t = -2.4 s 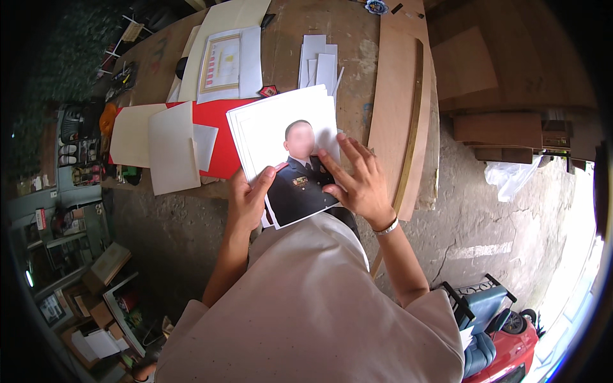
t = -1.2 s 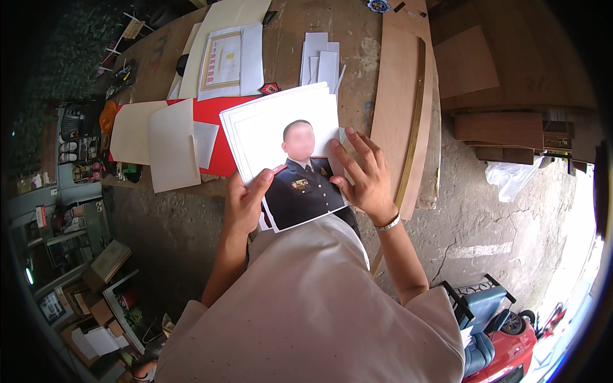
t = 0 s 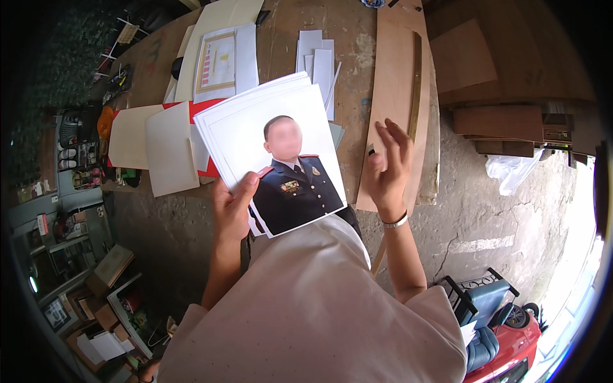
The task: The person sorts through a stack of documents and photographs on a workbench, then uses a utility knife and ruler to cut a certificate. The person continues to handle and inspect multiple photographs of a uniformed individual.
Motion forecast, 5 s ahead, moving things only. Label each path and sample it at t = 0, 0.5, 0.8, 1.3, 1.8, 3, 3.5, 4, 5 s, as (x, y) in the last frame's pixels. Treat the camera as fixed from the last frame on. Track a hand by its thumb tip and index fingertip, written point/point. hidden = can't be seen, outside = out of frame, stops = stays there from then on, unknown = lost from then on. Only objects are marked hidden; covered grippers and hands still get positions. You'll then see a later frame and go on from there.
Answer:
stack of portrait photographs: (272, 155) (252, 151) (255, 152) (259, 153) (260, 150) (278, 154) (295, 164) (288, 170) (274, 181)
photo of man in black dress uniform: (280, 160) (262, 158) (265, 159) (269, 160) (270, 157) (285, 159) (302, 166) (408, 132) hidden
photo of slim man in blue uniform: hidden hidden hidden hidden hidden hidden hidden (293, 174) (278, 183)
left hand: (250, 170)/(252, 161) (233, 189)/(229, 169) (240, 190)/(238, 174) (243, 187)/(242, 174) (245, 184)/(245, 175) (256, 171)/(257, 162) (274, 167)/(274, 163) (263, 172)/(265, 174) (253, 176)/(257, 185)
right hand: (362, 150)/(372, 128) (357, 159)/(360, 151) (314, 193)/(321, 142) (309, 196)/(318, 149) (310, 192)/(320, 147) (341, 165)/(353, 129) (335, 157)/(340, 152) (425, 147)/(420, 142) (277, 182)/(275, 138)

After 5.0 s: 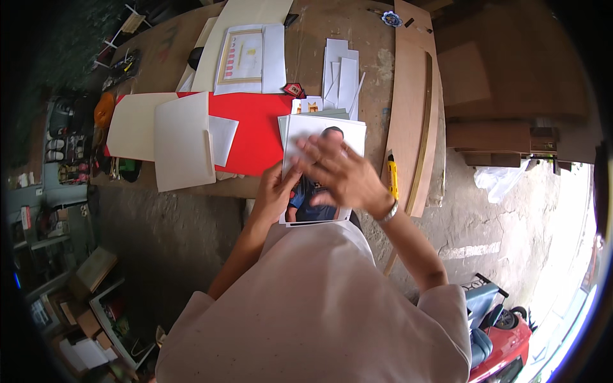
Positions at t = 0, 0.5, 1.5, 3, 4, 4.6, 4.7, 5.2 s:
stack of portrait photographs: (320, 170) (273, 167) (242, 168) (251, 163) (252, 163) (260, 157) (261, 157) (286, 162)
photo of slim man in blue uniform: (324, 172) (274, 169) (245, 169) (253, 165) (254, 165) (262, 159) (263, 159) (287, 164)
left hand: (300, 164)/(300, 175) (247, 166)/(248, 178) (218, 175)/(228, 180) (229, 174)/(233, 178) (232, 172)/(237, 178) (237, 162)/(240, 176) (239, 161)/(244, 174) (265, 170)/(268, 171)
right hand: (330, 170)/(332, 127) (316, 119)/(324, 97) (253, 164)/(253, 127) (256, 169)/(263, 136) (246, 181)/(258, 138) (259, 172)/(271, 129) (251, 177)/(260, 131) (276, 181)/(289, 130)

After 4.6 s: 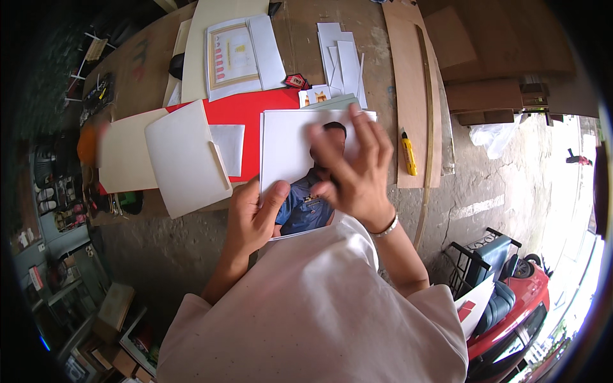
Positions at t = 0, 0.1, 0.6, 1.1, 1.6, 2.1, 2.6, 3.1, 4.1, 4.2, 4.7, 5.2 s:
stack of portrait photographs: (305, 170) (307, 170) (335, 170) (371, 169) (384, 160) (356, 153) (329, 163) (302, 162) (299, 159) (300, 159) (295, 160) (301, 170)
photo of slim man in blue uniform: (307, 172) (309, 172) (337, 172) (373, 171) (385, 160) (362, 154) (337, 161) (457, 152) (421, 163) (416, 162) (350, 161) (352, 170)
photo of stocky man in blue uniform: hidden hidden hidden hidden hidden hidden hidden (306, 162) (302, 160) (303, 160) (291, 162) (297, 172)
left hand: (284, 182)/(283, 194) (286, 181)/(287, 191) (318, 185)/(314, 183) (361, 182)/(351, 181) (366, 164)/(358, 173) (320, 149)/(326, 158) (288, 161)/(294, 166) (269, 156)/(274, 167) (266, 152)/(274, 143) (267, 151)/(275, 143) (265, 151)/(270, 139) (282, 163)/(287, 157)
right hand: (310, 187)/(311, 137) (302, 196)/(301, 142) (331, 194)/(333, 136) (380, 198)/(376, 139) (406, 146)/(418, 112) (382, 156)/(390, 162) (363, 166)/(370, 178) (474, 177)/(471, 172) (451, 185)/(445, 180) (447, 183)/(443, 176) (386, 166)/(382, 160) (384, 173)/(382, 164)

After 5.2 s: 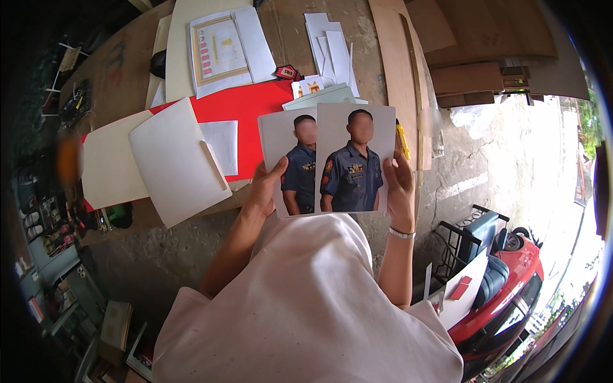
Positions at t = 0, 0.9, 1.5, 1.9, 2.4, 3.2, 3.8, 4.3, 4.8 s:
stack of portrait photographs: (302, 163) (383, 149) (399, 136) (245, 159) (243, 153) (284, 150) (298, 144) (289, 141) (304, 120)
pale green certificate: (324, 97) (324, 97) (324, 97) (324, 97) (331, 121) (341, 124) (348, 118) (355, 123) (381, 67)
photo of slim man in blue uniform: (354, 159) (388, 148) (403, 134) (246, 157) (244, 150) (287, 147) (302, 141) (292, 138) (307, 118)
left hand: (283, 157)/(285, 150) (373, 147)/(372, 152) (391, 137)/(387, 138) (227, 185)/(229, 176) (224, 173)/(223, 167) (262, 157)/(262, 154) (279, 152)/(282, 149) (266, 153)/(273, 149) (288, 133)/(288, 129)
right hand: (387, 159)/(383, 152) (407, 148)/(405, 146) (421, 131)/(418, 130) (346, 130)/(357, 120) (345, 127)/(356, 125) (352, 124)/(362, 113) (353, 113)/(359, 106) (379, 111)/(378, 113) (404, 53)/(405, 57)

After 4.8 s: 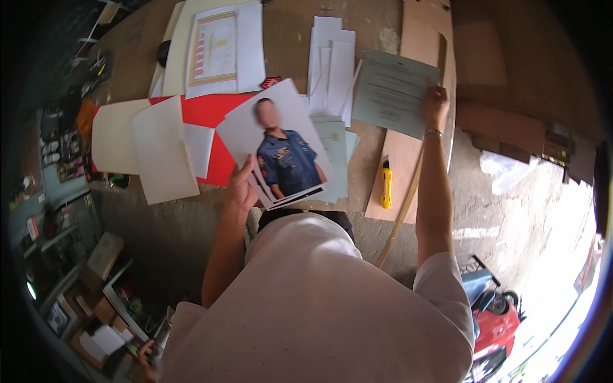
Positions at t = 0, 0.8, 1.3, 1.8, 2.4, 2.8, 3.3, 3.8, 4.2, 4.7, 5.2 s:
stack of portrait photographs: (273, 144) (300, 149) (279, 158) (282, 166) (267, 163) (285, 160) (264, 163) (276, 164) (278, 162) (271, 168) (272, 168)
photo of slim man in blue uniform: (277, 142) (314, 146) (344, 160) hidden hidden hidden hidden hidden hidden hidden hidden
photo of stocky man in blue uniform: hidden (274, 163) (282, 155) (289, 160) (406, 139) hidden hidden hidden hidden hidden hidden
photo of woman in navy uniform: hidden hidden hidden hidden (272, 160) (289, 159) (325, 150) (369, 145) hidden hidden hidden
photo of man in blue uniform with yellow patch: hidden hidden hidden hidden hidden hidden (262, 164) (274, 164) (270, 167) (269, 168) (276, 168)
left hand: (250, 156)/(255, 150) (272, 154)/(271, 147) (252, 161)/(254, 154) (245, 167)/(254, 166) (231, 163)/(240, 155) (241, 162)/(251, 154) (247, 157)/(256, 149) (239, 159)/(248, 149) (239, 161)/(245, 158) (233, 162)/(242, 160) (234, 166)/(241, 163)
right hand: (431, 83)/(432, 88) (356, 125)/(357, 128) (347, 150)/(344, 143) (317, 160)/(328, 158) (443, 161)/(430, 160) (349, 157)/(339, 155) (355, 151)/(355, 152) (380, 151)/(369, 145) (347, 152)/(336, 157) (320, 168)/(339, 151) (319, 164)/(329, 155)

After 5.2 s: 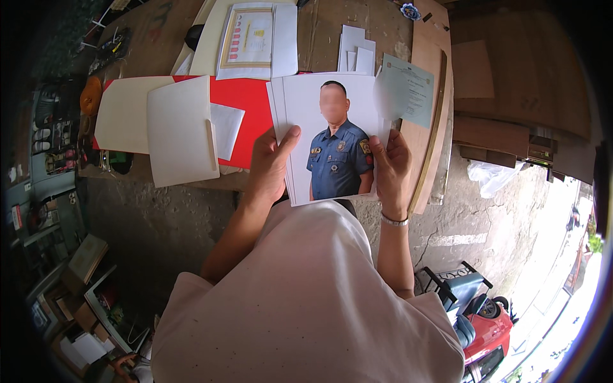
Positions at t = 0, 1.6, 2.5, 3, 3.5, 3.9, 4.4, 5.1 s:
stack of portrait photographs: (329, 137) (337, 141) (310, 138) (320, 136) (325, 139) (326, 139) (325, 137) (336, 132)
photo of man in light blue uniform: hidden (342, 143) (361, 136) (411, 138) hidden hidden hidden hidden
photo of bald man in blue uniform: hidden hidden hidden (323, 141) (326, 142) (347, 139) (444, 134) (399, 134)
left hand: (296, 128)/(299, 129) (299, 128)/(299, 128) (301, 140)/(303, 128) (291, 135)/(292, 124) (303, 136)/(292, 120) (295, 138)/(301, 136) (289, 134)/(291, 134) (294, 132)/(298, 137)
right hand: (371, 136)/(374, 132) (396, 148)/(386, 146) (386, 143)/(383, 144) (436, 146)/(426, 139) (362, 144)/(363, 140) (377, 144)/(377, 148) (461, 158)/(454, 155) (398, 148)/(390, 144)

